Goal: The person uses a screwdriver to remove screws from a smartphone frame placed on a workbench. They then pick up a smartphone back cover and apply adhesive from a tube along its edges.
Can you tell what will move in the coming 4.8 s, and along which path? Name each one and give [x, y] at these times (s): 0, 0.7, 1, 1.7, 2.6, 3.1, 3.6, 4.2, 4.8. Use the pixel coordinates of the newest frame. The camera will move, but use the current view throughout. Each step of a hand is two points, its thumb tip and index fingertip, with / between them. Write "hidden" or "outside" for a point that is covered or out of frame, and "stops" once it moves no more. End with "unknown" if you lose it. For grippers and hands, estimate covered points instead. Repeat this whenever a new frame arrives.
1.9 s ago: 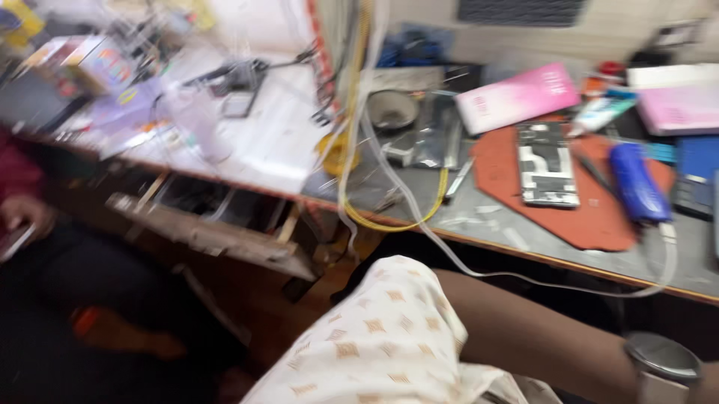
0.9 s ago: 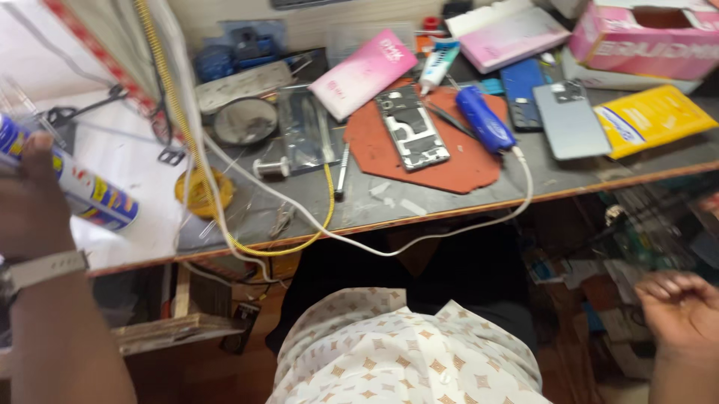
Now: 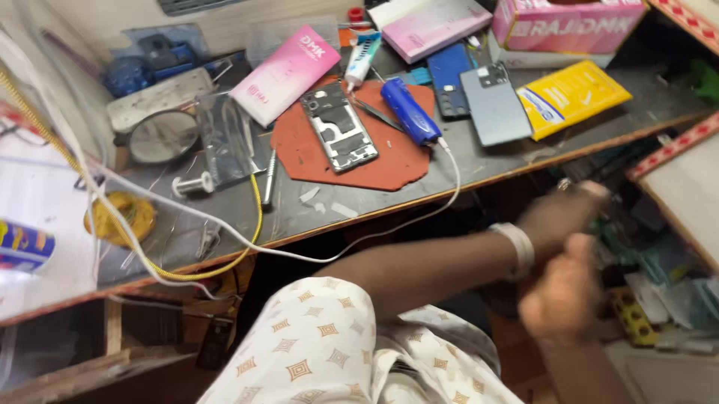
silver precision screwdriver: [271, 177] [271, 177] [271, 177] [271, 177] [277, 171] [437, 90] outside hidden hidden
left hand: [604, 219]/[600, 210] [612, 276]/[596, 225] [561, 343]/[599, 287] [253, 111]/[237, 103] [264, 160]/[269, 142] [288, 94]/[274, 84] [297, 109]/[283, 103] [299, 105]/[293, 99] [296, 114]/[286, 99]
right hand: [608, 240]/[572, 214] [593, 239]/[559, 198] [531, 239]/[476, 221] [435, 129]/[437, 114] [278, 201]/[296, 180] [429, 65]/[430, 61] outside outside unknown

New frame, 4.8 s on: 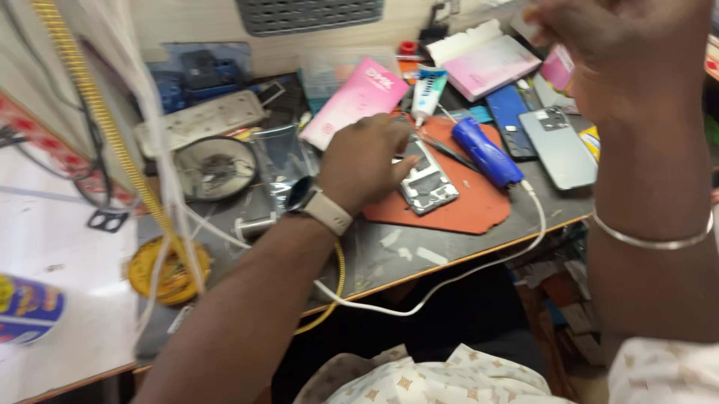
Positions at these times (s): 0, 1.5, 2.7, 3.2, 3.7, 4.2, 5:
silver precision screwdriver: hidden [488, 190] [487, 192] [454, 182] [453, 176] [456, 175] [588, 117]
left hand: [417, 166]/[404, 149] [424, 196]/[424, 186] [417, 201]/[426, 198] [415, 203]/[425, 199] [414, 208]/[428, 200] [415, 219]/[426, 204] [426, 229]/[440, 194]

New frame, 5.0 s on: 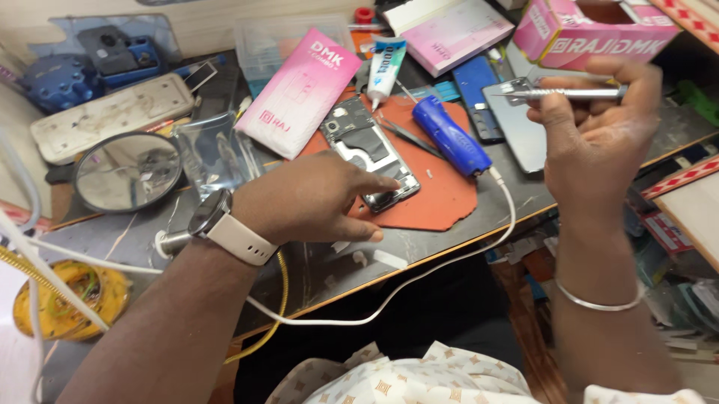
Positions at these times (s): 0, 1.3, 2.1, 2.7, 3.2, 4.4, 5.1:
silver precision screwdriver: [562, 93] [513, 163] [454, 201] [454, 202] [456, 199] [483, 177] [481, 172]
left hand: [376, 238]/[394, 193] [382, 216]/[389, 189] [387, 203]/[381, 194] [390, 204]/[383, 192] [386, 208]/[378, 188] [379, 211]/[405, 183] [381, 209]/[406, 190]
right hand: [536, 93]/[574, 68] [514, 155]/[540, 146] [452, 206]/[476, 190] [453, 207]/[475, 190] [454, 204]/[479, 188] [478, 180]/[517, 158] [477, 176]/[514, 148]

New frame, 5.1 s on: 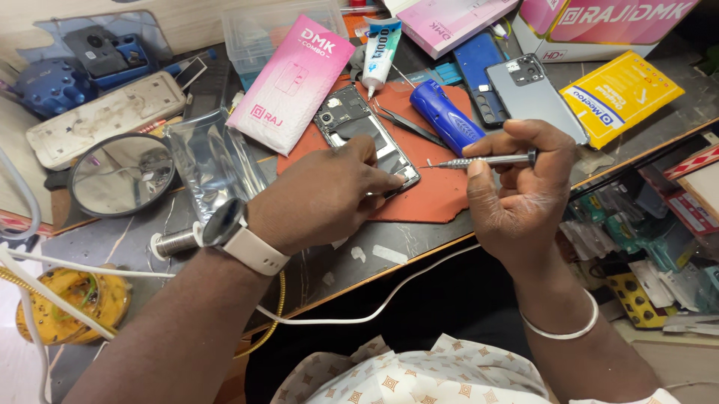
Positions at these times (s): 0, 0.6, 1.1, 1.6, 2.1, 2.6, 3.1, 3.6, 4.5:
silver precision screwdriver: [481, 162] [447, 159] [437, 157] [417, 163] [403, 158] [400, 160] [412, 151] [436, 135] [415, 136]
left hand: [376, 205]/[402, 183] [373, 209]/[389, 185] [373, 211]/[390, 186] [372, 210]/[388, 188] [371, 210]/[388, 188] [373, 209]/[388, 189] [372, 209]/[391, 182] stops
right hand: [477, 165]/[516, 134] [439, 159]/[470, 119] [428, 156]/[453, 116] [404, 175]/[412, 133] [395, 174]/[390, 133] [389, 178]/[386, 132] [406, 166]/[402, 107] [428, 148]/[435, 99] [394, 151]/[402, 109]

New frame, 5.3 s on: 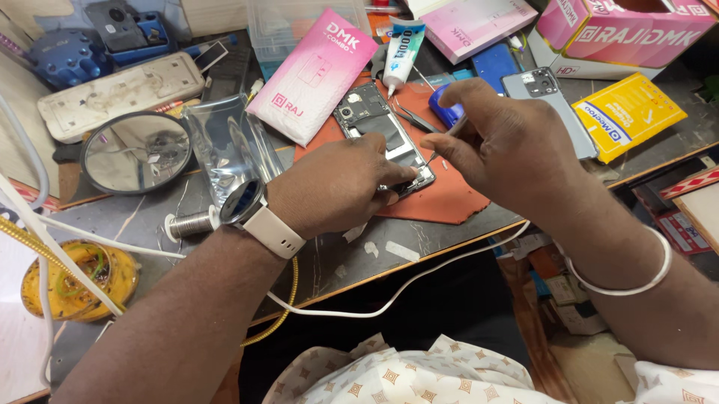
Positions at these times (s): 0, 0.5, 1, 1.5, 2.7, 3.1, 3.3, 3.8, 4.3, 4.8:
silver precision screwdriver: [452, 134] [478, 114] [558, 91] [514, 58] [495, 184] [495, 185] [494, 184] [461, 145] [455, 141] [456, 142]
right hand: [433, 146]/[442, 101] [472, 129]/[490, 79] [544, 98]/[572, 80] [509, 63]/[526, 49] [487, 184]/[513, 176] [487, 186]/[513, 177] [484, 182]/[511, 171] [446, 164]/[457, 124] [448, 161]/[454, 120] [444, 161]/[451, 117]

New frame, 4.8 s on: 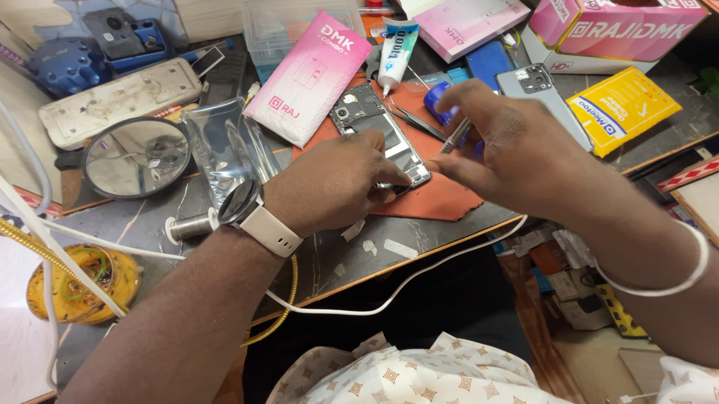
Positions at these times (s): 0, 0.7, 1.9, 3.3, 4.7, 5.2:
silver precision screwdriver: [453, 138] [459, 138] [493, 166] [470, 172] stops
left hand: [389, 199]/[407, 185] [384, 198]/[401, 188] [384, 186]/[383, 176] [384, 189]/[388, 170] [384, 190]/[386, 179] [384, 190]/[386, 179]
right hand: [441, 157]/[447, 113] [446, 159]/[454, 114] [495, 154]/[518, 140] [464, 167]/[482, 157] stops

